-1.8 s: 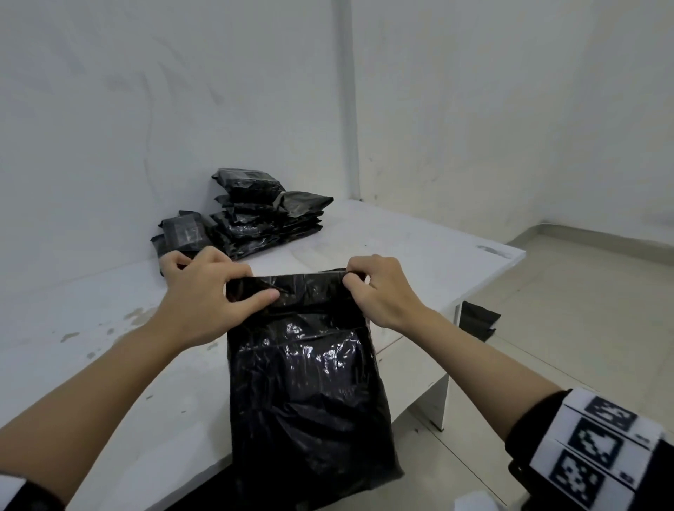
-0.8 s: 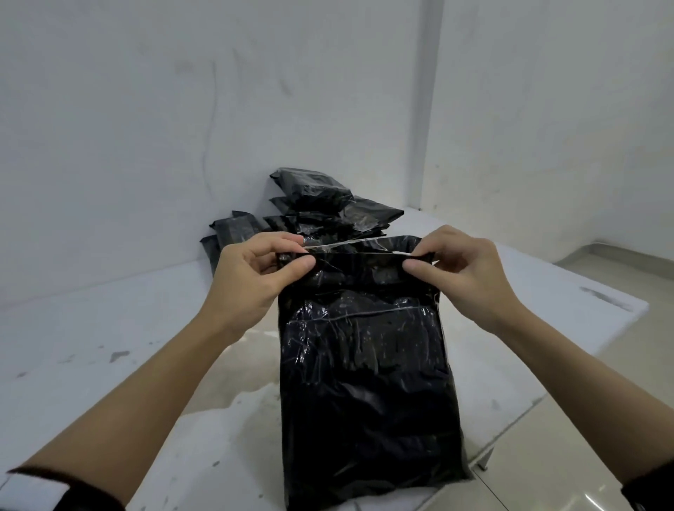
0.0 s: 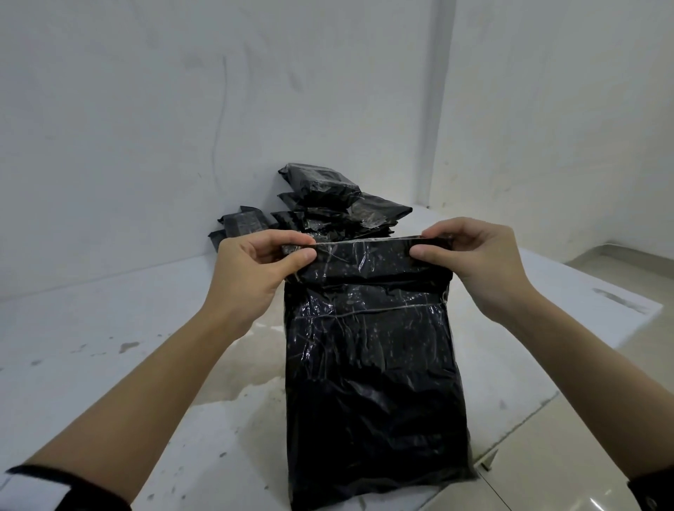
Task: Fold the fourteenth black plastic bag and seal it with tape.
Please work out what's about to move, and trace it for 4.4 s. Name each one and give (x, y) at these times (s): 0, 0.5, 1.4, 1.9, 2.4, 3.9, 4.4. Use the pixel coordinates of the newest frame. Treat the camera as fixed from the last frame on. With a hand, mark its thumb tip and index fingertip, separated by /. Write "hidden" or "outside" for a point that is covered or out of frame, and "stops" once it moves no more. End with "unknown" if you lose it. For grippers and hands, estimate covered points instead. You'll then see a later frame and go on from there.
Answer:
large black plastic bag: (376, 371) (376, 370) (364, 392) (385, 415) (391, 408) (397, 420) (400, 421)
left hand: (315, 253)/(313, 237) (313, 254)/(313, 241) (298, 290)/(298, 282) (306, 327)/(307, 318) (311, 322)/(314, 312) (332, 371)/(355, 344) (343, 352)/(353, 347)
right hand: (411, 251)/(423, 238) (414, 248)/(425, 237) (398, 284)/(396, 277) (405, 310)/(398, 302) (412, 308)/(404, 299) (408, 336)/(378, 333) (412, 346)/(389, 350)

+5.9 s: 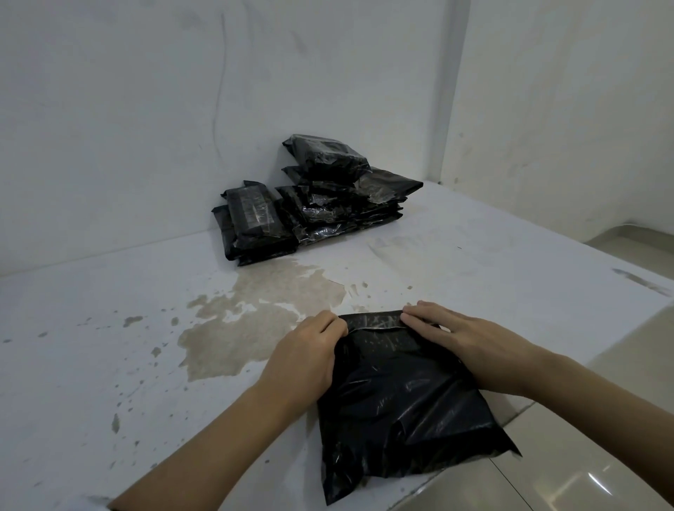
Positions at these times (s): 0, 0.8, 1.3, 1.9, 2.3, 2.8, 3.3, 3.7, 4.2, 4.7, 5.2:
large black plastic bag: (405, 400) (413, 405) (407, 412) (411, 384) (401, 411) (408, 407) (408, 411) (407, 410) (408, 374) (402, 375) (407, 401)
strip of clear tape: hidden hidden hidden hidden hidden hidden hidden hidden (404, 217) (398, 187) (388, 177)
left hand: (323, 352)/(341, 342) (435, 371)/(408, 305) (442, 376)/(423, 314) (445, 382)/(424, 313) (432, 380)/(416, 311) (436, 379)/(417, 311) (435, 379)/(417, 311) (437, 378)/(418, 311) (438, 378)/(419, 309) (437, 378)/(417, 310) (444, 380)/(400, 300)
right hand: (444, 358)/(401, 306) (432, 351)/(409, 308) (455, 328)/(423, 318) (397, 278)/(393, 262) (409, 281)/(412, 275) (419, 273)/(420, 272) (430, 286)/(420, 283) (431, 246)/(428, 246) (428, 199)/(410, 200) (416, 144)/(402, 144) (399, 122)/(389, 117)

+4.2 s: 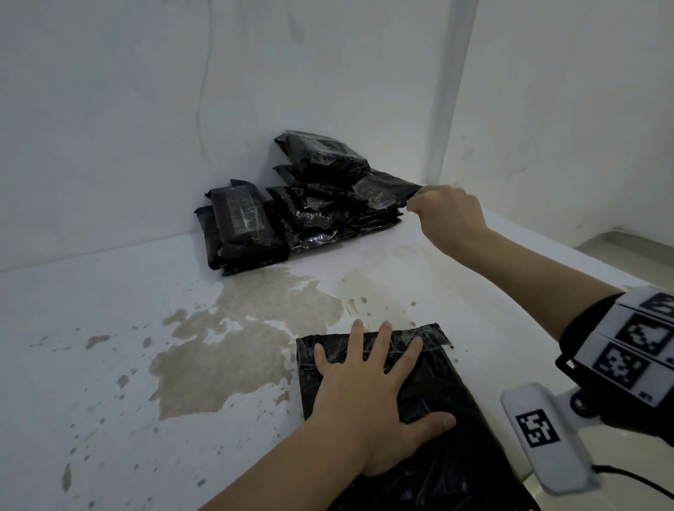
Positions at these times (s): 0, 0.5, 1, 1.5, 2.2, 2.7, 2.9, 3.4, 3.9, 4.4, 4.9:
large black plastic bag: (416, 411) (408, 411) (416, 445) (402, 435) stops
strip of clear tape: (409, 227) (405, 195) (400, 186) (376, 199) (356, 245) (390, 332) (384, 337) (381, 344) (380, 347) (363, 350) (371, 350)
left hand: (454, 422)/(428, 336) (452, 422)/(426, 336) (465, 430)/(407, 325) (372, 307)/(373, 325) (317, 314)/(331, 326) (309, 330)/(325, 334) (301, 332)/(316, 337) (295, 343)/(303, 347) (297, 354)/(303, 357) (285, 350)/(290, 376) (308, 354)/(297, 354)
right hand: (435, 208)/(415, 209) (426, 147)/(410, 147) (415, 122)/(404, 116) (394, 123)/(386, 123) (396, 192)/(390, 190) (465, 333)/(467, 335) (452, 341)/(455, 344) (444, 350)/(443, 349) (423, 368)/(439, 363) (423, 361)/(411, 335) (424, 357)/(415, 324)

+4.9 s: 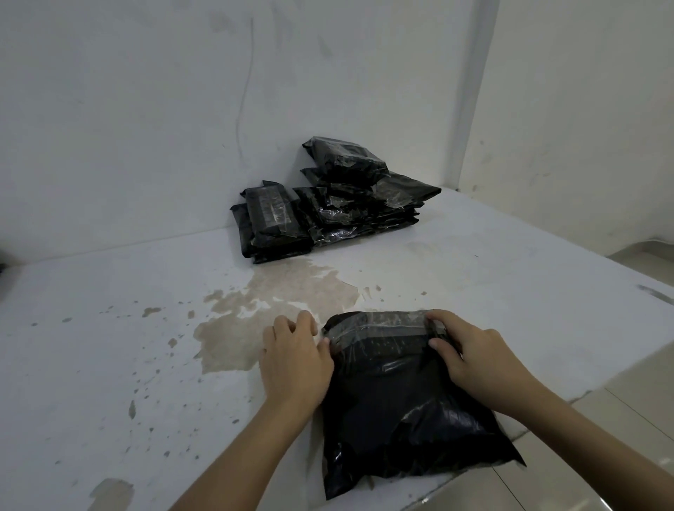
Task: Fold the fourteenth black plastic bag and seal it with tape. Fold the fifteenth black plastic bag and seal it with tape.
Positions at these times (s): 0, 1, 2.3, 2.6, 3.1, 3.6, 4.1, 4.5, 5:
large black plastic bag: (405, 402) (406, 409) (406, 407) (409, 405) (406, 403) (394, 402) (343, 355) (310, 285) (284, 231)
strip of clear tape: (381, 327) (394, 326) (396, 320) (395, 323) (396, 322) (384, 314) (341, 272) hidden hidden
left hand: (326, 328)/(317, 328) (365, 314)/(374, 305) (390, 311)/(351, 338) (372, 307)/(349, 330) (367, 319)/(349, 358) (365, 411)/(333, 334) (254, 381)/(254, 334) unknown
right hand: (428, 334)/(422, 306) (418, 321)/(431, 315) (409, 309)/(442, 345) (419, 307)/(436, 338) (438, 323)/(432, 331) (431, 352)/(456, 354) (381, 329)/(385, 317) unknown

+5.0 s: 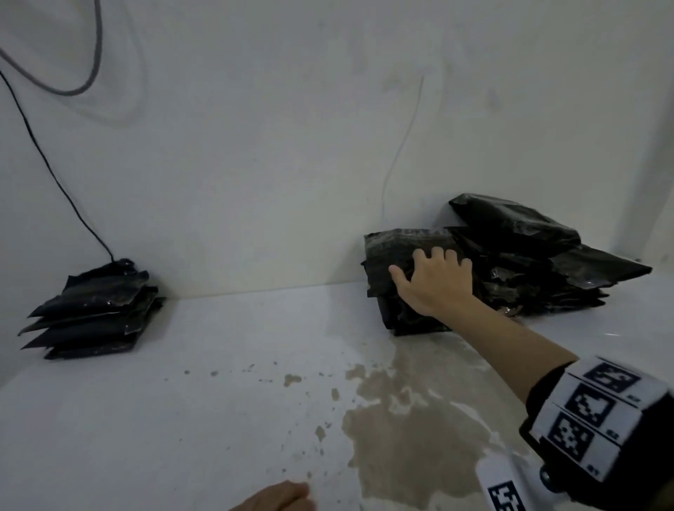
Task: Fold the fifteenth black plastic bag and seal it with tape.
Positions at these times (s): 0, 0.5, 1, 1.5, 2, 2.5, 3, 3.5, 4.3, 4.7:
large black plastic bag: (455, 314) (418, 260) stops
small black plastic bag: (91, 296) (91, 296) hidden hidden hidden outside outside outside outside outside

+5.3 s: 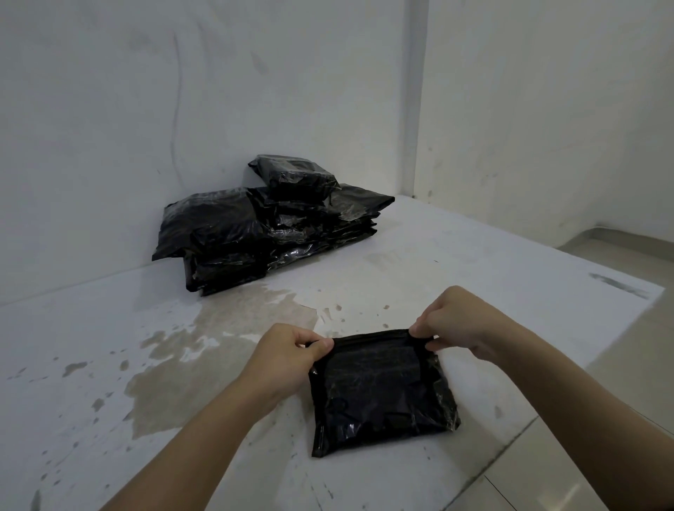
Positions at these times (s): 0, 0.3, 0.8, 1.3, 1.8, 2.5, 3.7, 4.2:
small black plastic bag: (381, 391) (382, 393) (371, 393) (365, 387) (367, 390) (369, 395) (371, 398) (376, 396)
left hand: (329, 334)/(339, 346) (328, 342)/(328, 350) (323, 349)/(316, 349) (323, 349)/(320, 349) (319, 342)/(319, 353) (313, 357)/(337, 336) (415, 428)/(375, 349) (426, 440)/(388, 362)
right hand: (412, 331)/(417, 333) (414, 334)/(415, 334) (414, 346)/(421, 338) (405, 345)/(401, 340) (403, 335)/(398, 346) (406, 358)/(398, 361) (425, 391)/(387, 349) (419, 385)/(388, 350)

